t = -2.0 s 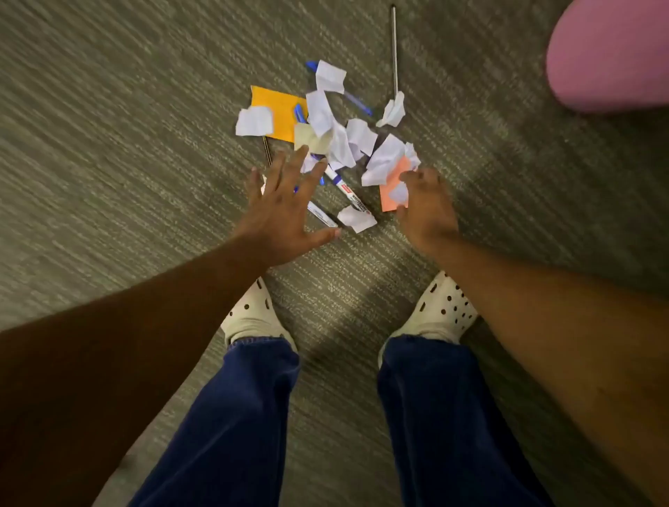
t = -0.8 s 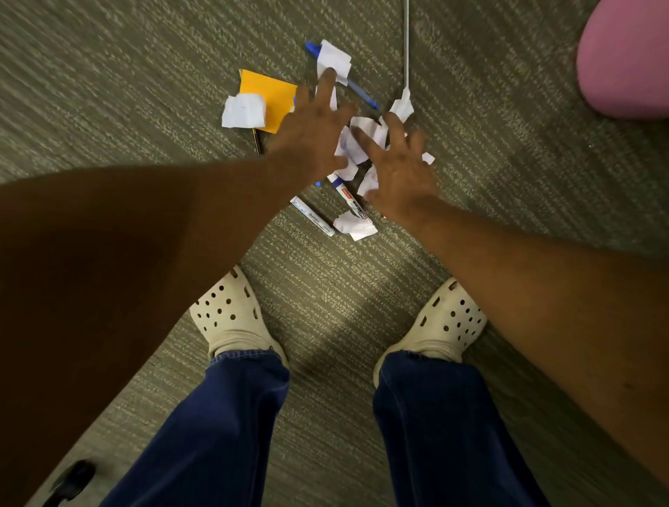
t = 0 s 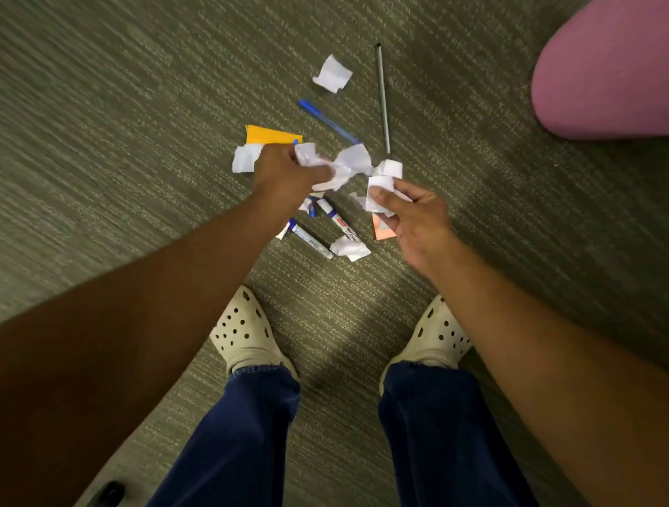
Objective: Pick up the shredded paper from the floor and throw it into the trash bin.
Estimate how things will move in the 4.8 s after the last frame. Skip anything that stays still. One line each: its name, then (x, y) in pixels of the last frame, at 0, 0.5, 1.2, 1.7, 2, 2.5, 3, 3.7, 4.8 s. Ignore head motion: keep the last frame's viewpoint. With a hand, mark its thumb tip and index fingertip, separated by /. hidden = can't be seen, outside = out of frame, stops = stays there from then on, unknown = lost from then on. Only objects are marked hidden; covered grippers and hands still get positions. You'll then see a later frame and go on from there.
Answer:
bunch of white paper scraps: (332, 167) outside outside stops
bunch of white paper scraps: (383, 190) outside outside stops
flat white paper scrap: (246, 158) hidden hidden hidden (253, 163) (251, 166) (259, 221) (276, 246) (276, 230)
small white paper scrap: (282, 231) (282, 231) (282, 231) (282, 231) (282, 231) (282, 231) (268, 236) (276, 248) (277, 232)
crumpled white paper scrap: (380, 166) (380, 166) (380, 166) (380, 166) (378, 190) (376, 228) (362, 230) hidden hidden
tiny crumpled paper scrap: (385, 219) (385, 219) (385, 219) (385, 219) (385, 219) (383, 218) (366, 229) hidden hidden
creased white paper scrap: (350, 248) (350, 248) (350, 248) (350, 248) (350, 248) (350, 248) (350, 248) (331, 252) hidden
crumpled white paper scrap: (307, 204) (307, 204) (307, 204) (307, 204) (307, 204) (307, 204) (307, 204) (307, 204) (293, 201)
left hand: (334, 173)/(325, 170) outside outside (275, 152)/(266, 149) (265, 182)/(251, 156) (246, 168)/(242, 160) (260, 227)/(256, 214) (267, 250)/(268, 231) (280, 230)/(272, 234)
right hand: (369, 196)/(375, 182) outside outside (403, 190)/(394, 176) (382, 187)/(375, 187) (386, 232)/(379, 206) (364, 232)/(359, 227) (343, 252)/(329, 247) (298, 200)/(291, 188)

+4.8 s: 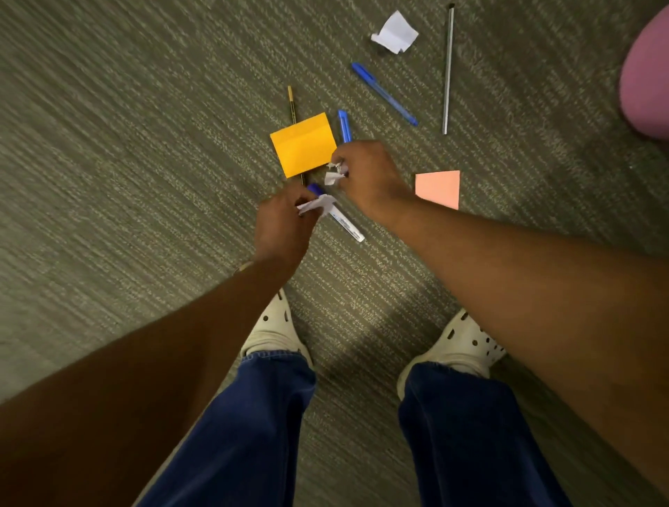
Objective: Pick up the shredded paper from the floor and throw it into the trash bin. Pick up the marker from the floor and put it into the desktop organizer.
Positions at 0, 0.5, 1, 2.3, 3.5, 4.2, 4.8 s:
square white paper scrap: (395, 33) (395, 33) (395, 33) (395, 33) outside hidden hidden
flat white paper scrap: (315, 204) (315, 215) (569, 102) hidden hidden hidden hidden
small white paper scrap: (318, 206) (320, 219) (546, 124) hidden hidden hidden hidden
crumpled white paper scrap: (336, 174) (349, 175) outside hidden hidden hidden hidden
blue-capped marker with red label: (381, 204) (381, 204) (381, 204) (381, 204) (381, 204) (378, 203) (455, 209)
left hand: (321, 204)/(312, 208) (321, 216)/(314, 218) (591, 125)/(557, 113) (318, 169)/(320, 180) (323, 149)/(328, 154) (329, 207)/(320, 215) (351, 199)/(350, 212)
right hand: (344, 173)/(337, 159) (350, 164)/(356, 161) outside (405, 125)/(396, 79) outside (390, 220)/(394, 202) (433, 211)/(430, 222)

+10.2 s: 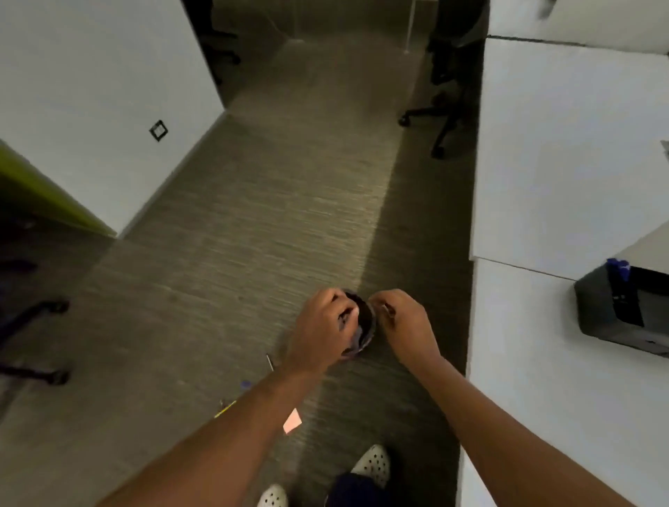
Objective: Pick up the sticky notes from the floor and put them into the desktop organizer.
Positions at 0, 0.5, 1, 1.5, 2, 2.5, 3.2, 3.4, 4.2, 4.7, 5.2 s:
yellow-orange sticky note pad: (225, 409) (225, 409) (225, 409) (225, 409) (231, 410) (217, 390) (359, 241) (467, 200) outside outside outside
pink sticky note pad: (292, 420) (292, 420) (292, 420) (288, 414) (264, 414) (233, 391) (365, 257) (483, 215) outside outside outside
left hand: (353, 308)/(352, 310) (194, 415)/(195, 414) (233, 431)/(232, 427) (233, 428)/(230, 426) (229, 412)/(220, 406) (224, 405)/(221, 393) (354, 265)/(357, 256) (462, 221)/(462, 212) outside outside outside/(668, 239)
right hand: (382, 311)/(373, 300) (250, 394)/(243, 391) (276, 422)/(271, 419) (292, 422)/(287, 403) (267, 411)/(267, 402) (238, 404)/(245, 388) (371, 269)/(384, 267) (488, 224)/(501, 226) outside outside outside

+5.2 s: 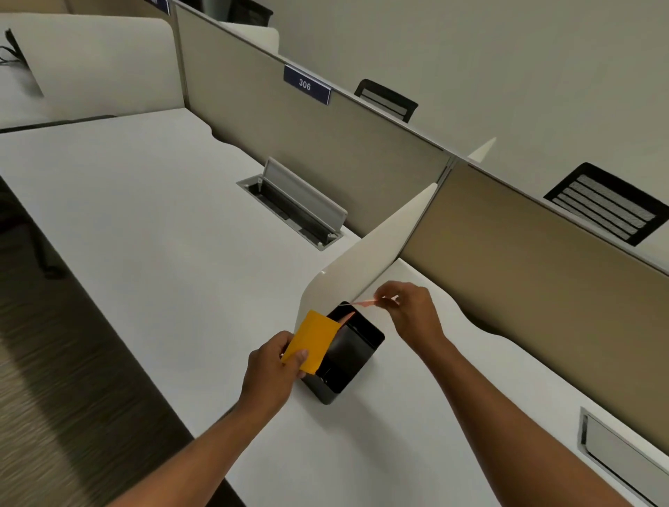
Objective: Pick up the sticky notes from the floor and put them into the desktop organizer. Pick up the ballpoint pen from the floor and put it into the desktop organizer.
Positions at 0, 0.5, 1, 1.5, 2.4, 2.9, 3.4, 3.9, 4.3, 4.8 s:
yellow-orange sticky note pad: (310, 341) (303, 346) (305, 343) (332, 328) (335, 325) (340, 326) stops
pink sticky note pad: (364, 303) (344, 320) hidden hidden hidden hidden (344, 334) stops
left hand: (307, 347)/(301, 347) (290, 352)/(291, 353) (291, 349)/(293, 347) (317, 335)/(321, 329) (292, 357)/(298, 341) (290, 379)/(296, 359) outside/(223, 479) outside unknown
right hand: (380, 302)/(376, 298) (358, 322)/(350, 316) (344, 331)/(339, 329) (349, 315)/(341, 307) (353, 325)/(338, 321) (354, 324)/(342, 308) (255, 481)/(251, 422) outside unknown

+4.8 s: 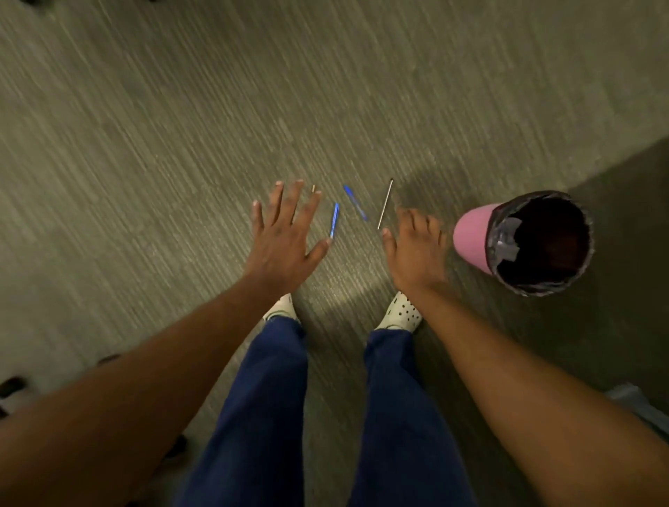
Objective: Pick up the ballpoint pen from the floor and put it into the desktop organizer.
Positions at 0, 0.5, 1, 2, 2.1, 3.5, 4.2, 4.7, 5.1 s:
solid blue ballpoint pen: (334, 221) (334, 221) (332, 222) outside hidden hidden hidden hidden hidden
translucent ballpoint pen with blue cap: (355, 203) (355, 203) (351, 196) (594, 66) outside hidden outside outside outside
left hand: (328, 236)/(314, 193) (339, 234)/(331, 214) (333, 236)/(327, 229) (560, 71)/(576, 49) outside unknown
right hand: (387, 233)/(400, 216) (357, 237)/(364, 226) (353, 204)/(358, 196) (572, 84)/outside outside unknown

